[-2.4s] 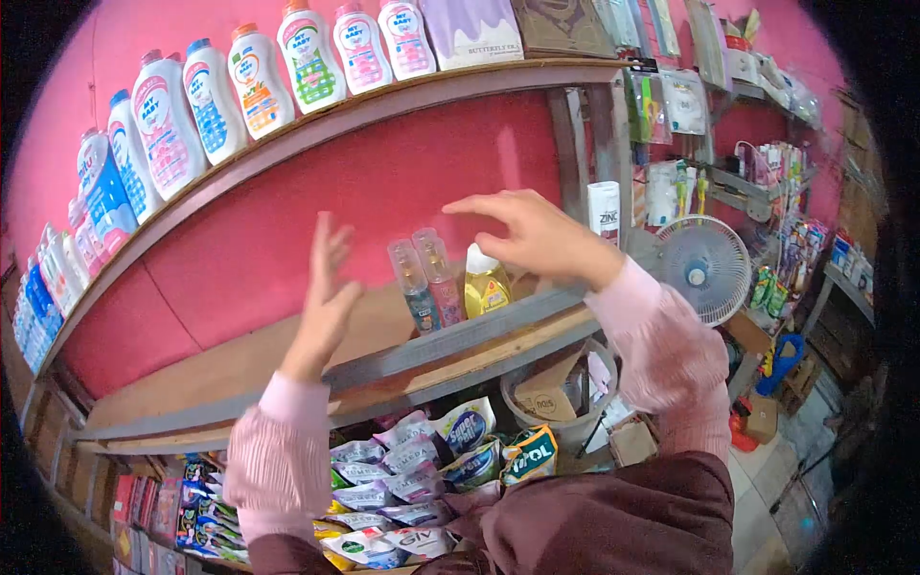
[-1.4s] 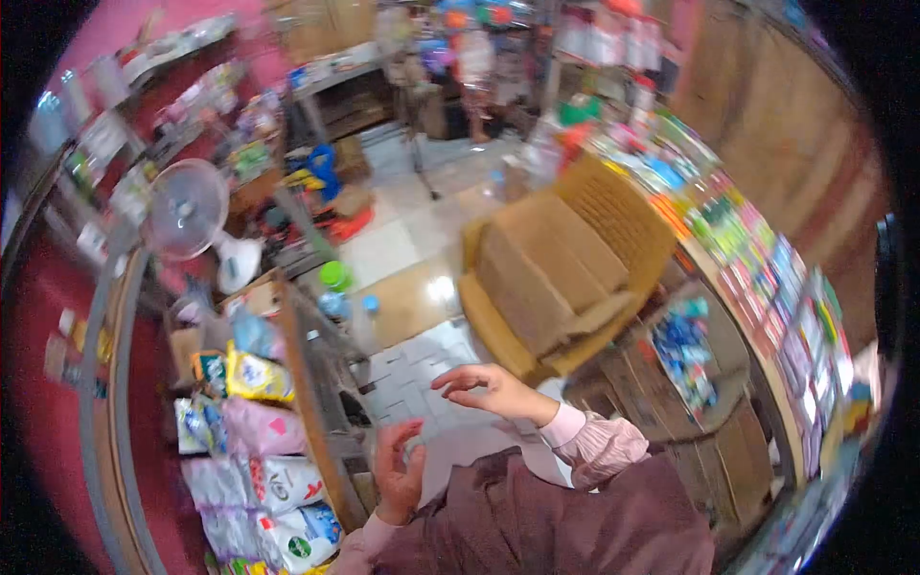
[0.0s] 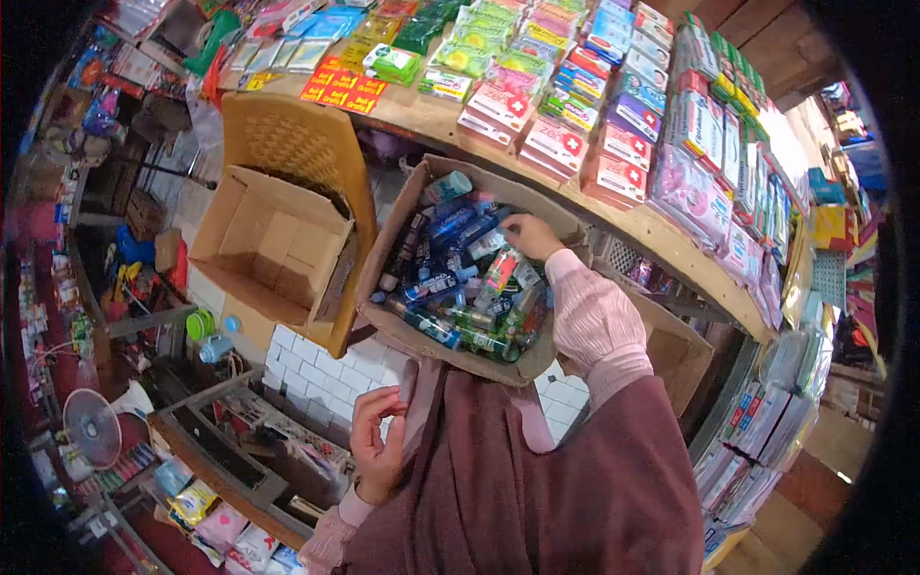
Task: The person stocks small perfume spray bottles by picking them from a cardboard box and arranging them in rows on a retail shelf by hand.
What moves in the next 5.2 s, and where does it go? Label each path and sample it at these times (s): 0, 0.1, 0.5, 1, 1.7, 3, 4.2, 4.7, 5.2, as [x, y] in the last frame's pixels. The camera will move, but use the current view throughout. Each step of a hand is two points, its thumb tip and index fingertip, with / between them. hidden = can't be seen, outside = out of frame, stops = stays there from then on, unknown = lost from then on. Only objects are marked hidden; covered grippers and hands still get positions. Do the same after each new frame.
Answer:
green spray bottle with clear cap: [483, 342] [483, 342] [483, 342] [477, 336] [489, 332] [376, 454] outside hidden hidden
green spray bottle with clear cap: hidden hidden hidden hidden hidden [494, 307] outside hidden outside
left hand: [397, 417]/[393, 396] [395, 413]/[391, 393] [405, 406]/[398, 386] [423, 397]/[420, 377] [419, 392]/[415, 371] [358, 416]/[391, 411] outside outside unknown
right hand: [506, 241]/[503, 228] [497, 250]/[495, 240] [458, 278]/[458, 264] [477, 357]/[475, 333] [511, 350]/[494, 319] [496, 329]/[493, 300] outside unknown

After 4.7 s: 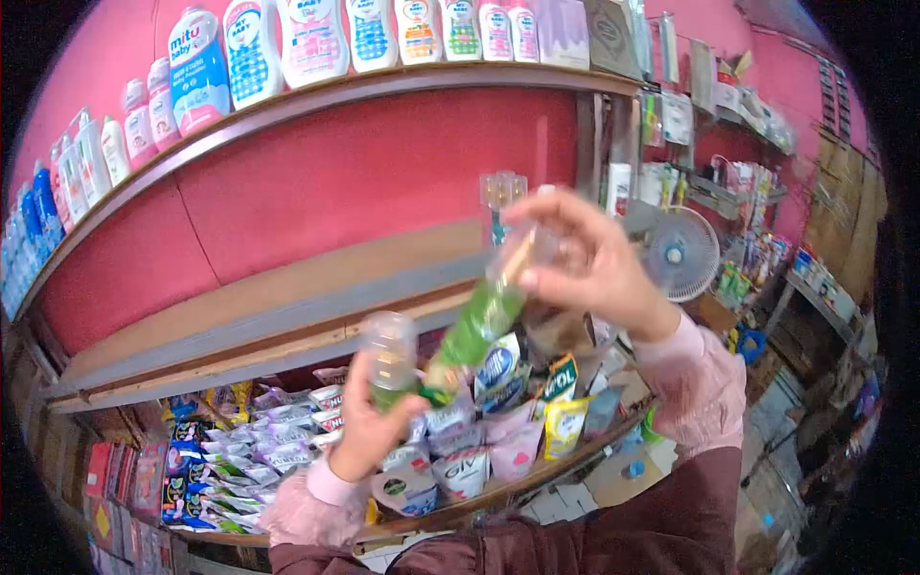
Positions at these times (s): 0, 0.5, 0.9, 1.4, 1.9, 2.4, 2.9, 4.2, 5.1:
green spray bottle with clear cap: [388, 362] [399, 196] [433, 207] [460, 200] [464, 194] [463, 194] [460, 195] hidden hidden
green spray bottle with clear cap: [486, 313] [473, 204] [477, 223] stops
left hand: [426, 401]/[395, 348] [389, 177]/[391, 178] [429, 196]/[423, 192] [454, 203]/[449, 196] [471, 212]/[470, 206] [474, 212]/[470, 205] [467, 222]/[465, 205] outside unknown
right hand: [525, 280]/[511, 215] [482, 182]/[467, 162] [486, 206]/[470, 189] [479, 182]/[468, 172] [483, 165]/[474, 156] [495, 161]/[486, 151] [503, 159]/[492, 148] outside unknown

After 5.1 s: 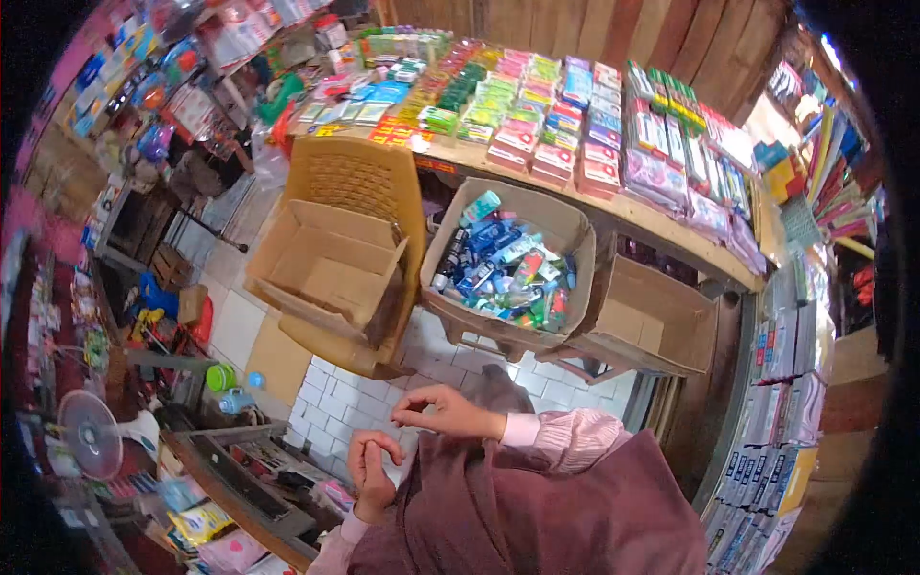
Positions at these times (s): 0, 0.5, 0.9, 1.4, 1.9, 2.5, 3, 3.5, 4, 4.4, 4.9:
green spray bottle with pink-flower label: hidden [520, 283] [508, 295] [539, 247] [442, 307] [427, 333] [317, 425] outside outside outside outside
teal spray bottle with clear cap: hidden [492, 308] [492, 308] [492, 308] [489, 304] [480, 299] [358, 400] outside outside hidden hidden
left hand: [367, 440]/[384, 444] [462, 328]/[472, 338] [465, 297]/[476, 308] [512, 276]/[495, 260] [450, 306]/[454, 308] [438, 337]/[434, 325] [378, 423]/[330, 410] outside outside outside outside
right hand: [400, 418]/[398, 421] [550, 270]/[543, 264] [518, 304]/[513, 289] [565, 249]/[543, 238] [494, 309]/[490, 291] [511, 304]/[492, 280] [391, 414]/[352, 396] outside/[216, 574] unknown

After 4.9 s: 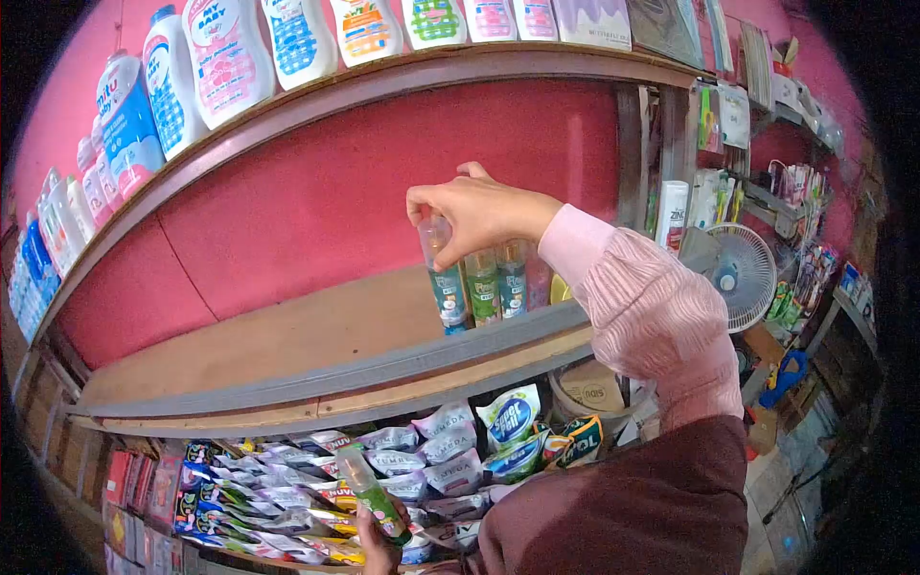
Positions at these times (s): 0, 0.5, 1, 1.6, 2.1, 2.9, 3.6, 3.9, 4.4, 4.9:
green spray bottle with pink-flower label: [374, 496] [385, 492] [371, 467] [343, 301] [430, 268] hidden hidden hidden hidden hidden
left hand: [358, 505]/[382, 493] [371, 501]/[394, 487] [354, 479]/[372, 459] [306, 383]/[291, 328] [395, 301]/[363, 244] [460, 317]/[448, 276] [470, 563]/[479, 557] outside unknown
right hand: [441, 269]/[424, 224] [458, 287]/[431, 242] [395, 268]/[366, 209] [367, 229]/[333, 201] [431, 225]/[411, 208] [435, 213]/[420, 183] [673, 554]/[669, 546] outside unknown

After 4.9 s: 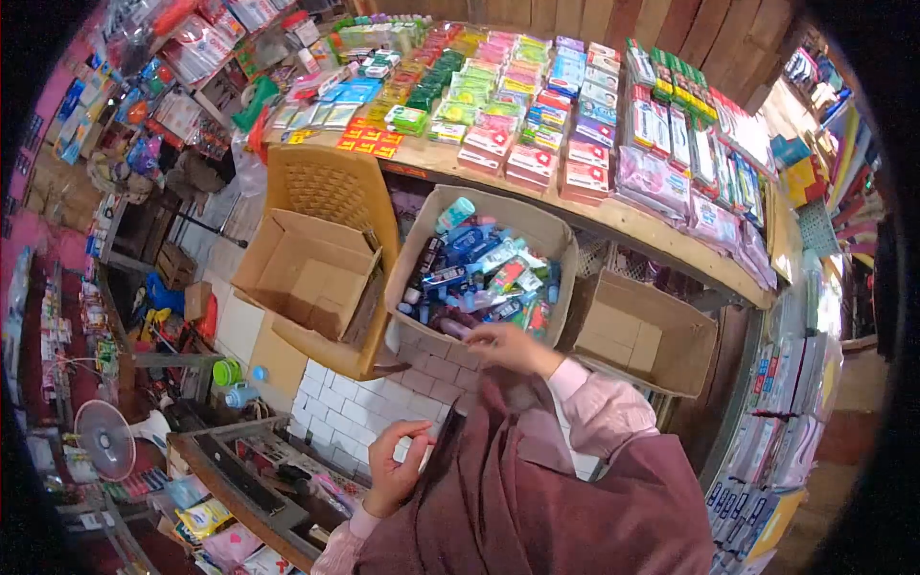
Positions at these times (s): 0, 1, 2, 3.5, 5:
dark blue Casablanca spray bottle: [447, 276] [447, 276] [447, 276] [452, 282] [459, 391]
left hand: [423, 436]/[426, 425] [441, 385]/[441, 374] [442, 378]/[442, 367] [431, 386]/[432, 378] [456, 409]/[445, 391]
right hand: [474, 351]/[467, 340] [500, 267]/[496, 258] [467, 260]/[464, 250] [455, 313]/[450, 290] [454, 331]/[443, 319]

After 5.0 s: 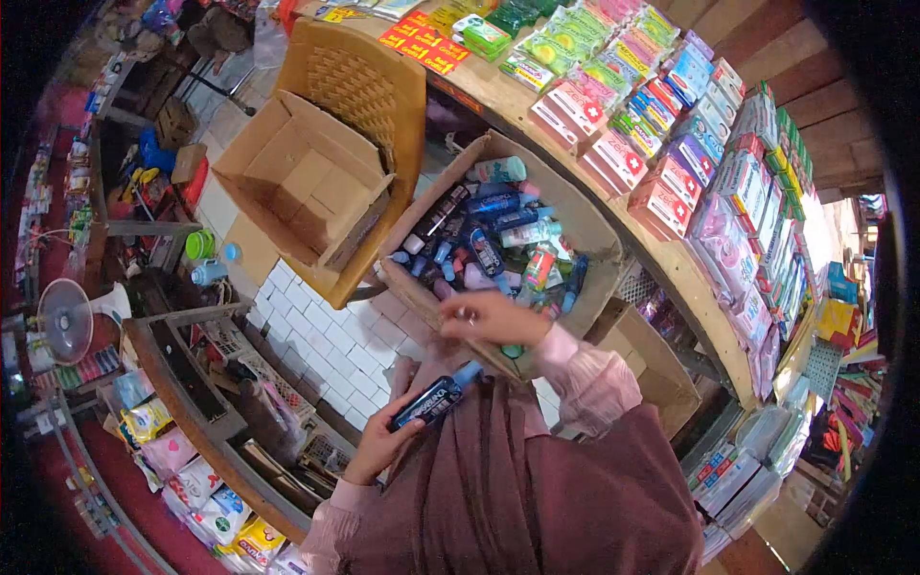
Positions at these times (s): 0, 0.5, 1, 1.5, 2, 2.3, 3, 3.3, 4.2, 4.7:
dark blue Casablanca spray bottle: [434, 398] [382, 413] [332, 423] [214, 478] [209, 533] [187, 529] [208, 569] outside outside hidden
dark blue Casablanca spray bottle: [487, 254] [487, 249] [455, 328] [224, 489] [188, 521] [163, 512] hidden [125, 564] [131, 558] [131, 558]
left hand: [425, 425]/[418, 392] [386, 440]/[385, 407] [354, 445]/[345, 410] [247, 498]/[218, 463] [217, 524]/[209, 528] [188, 513]/[190, 526] [210, 572]/[215, 569] outside outside unknown
right hand: [451, 337]/[444, 312] [489, 267]/[500, 241] [484, 339]/[467, 303] [224, 490]/[209, 472] [178, 513]/[175, 509] [155, 505]/[149, 503] unknown

